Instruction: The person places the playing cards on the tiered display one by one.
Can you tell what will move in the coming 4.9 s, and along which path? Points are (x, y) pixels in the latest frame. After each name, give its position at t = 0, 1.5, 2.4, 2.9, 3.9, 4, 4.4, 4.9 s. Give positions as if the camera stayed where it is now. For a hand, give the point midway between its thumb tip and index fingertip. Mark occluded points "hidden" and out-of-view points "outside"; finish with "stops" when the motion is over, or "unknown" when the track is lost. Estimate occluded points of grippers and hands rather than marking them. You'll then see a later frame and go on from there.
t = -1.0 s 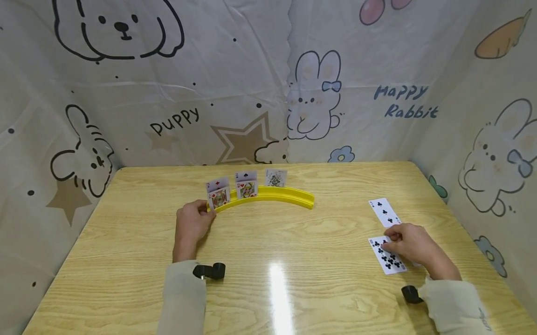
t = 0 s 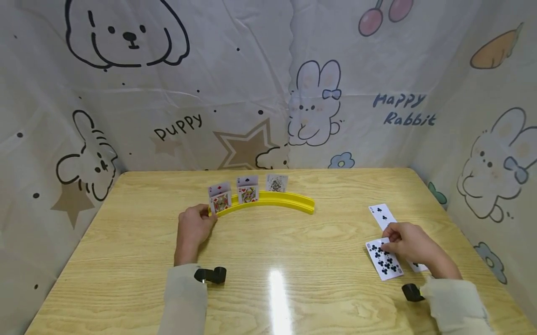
ten of clubs playing card: (384, 259) (344, 217) (314, 203) (300, 197) (279, 193) (278, 192) (275, 193) (274, 194)
right hand: (379, 243) (350, 209) (321, 197) (306, 192) (286, 188) (285, 188) (283, 188) (281, 191)

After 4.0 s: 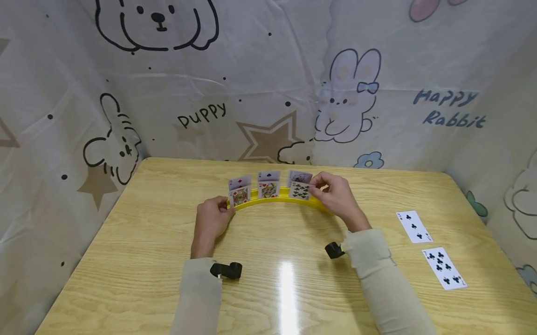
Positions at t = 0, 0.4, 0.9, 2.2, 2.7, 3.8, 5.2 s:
right hand: (308, 187) (306, 187) (303, 189) (346, 194) (370, 202) (399, 209) (407, 214)

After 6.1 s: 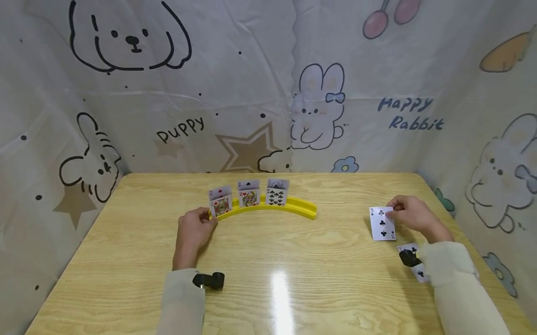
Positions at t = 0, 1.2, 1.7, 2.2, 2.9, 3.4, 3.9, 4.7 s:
three of clubs playing card: (383, 223) (353, 206) (341, 202) (332, 195) (318, 192) (310, 191) (306, 190) (305, 193)
right hand: (383, 211) (357, 198) (347, 194) (339, 189) (325, 186) (317, 186) (313, 186) (309, 191)

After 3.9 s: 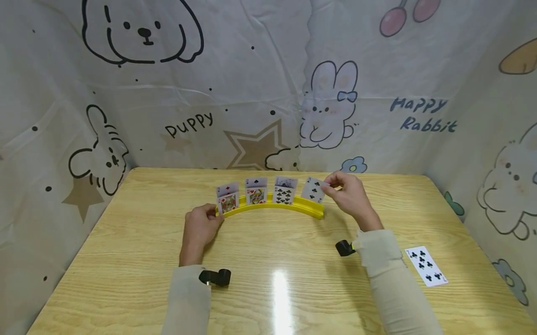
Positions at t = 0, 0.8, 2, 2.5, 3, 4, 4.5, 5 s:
right hand: (321, 185) (318, 191) (363, 213) (385, 223) (406, 237) (419, 248) stops

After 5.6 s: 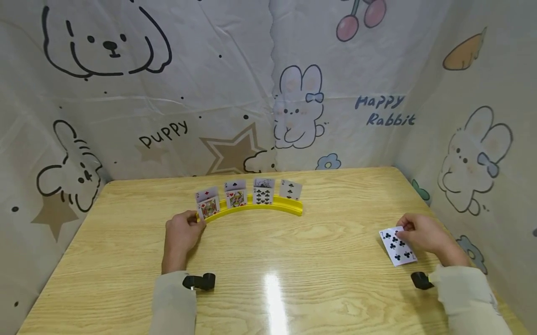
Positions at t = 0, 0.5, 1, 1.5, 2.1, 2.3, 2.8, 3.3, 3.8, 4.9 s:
seven of clubs playing card: (398, 246) (389, 231) (376, 220) (358, 214) (338, 210) (333, 207) (318, 204) (307, 203) (297, 200) (289, 200)
right hand: (394, 231) (389, 219) (380, 210) (363, 206) (344, 203) (339, 201) (326, 199) (314, 198) (304, 196) (295, 197)

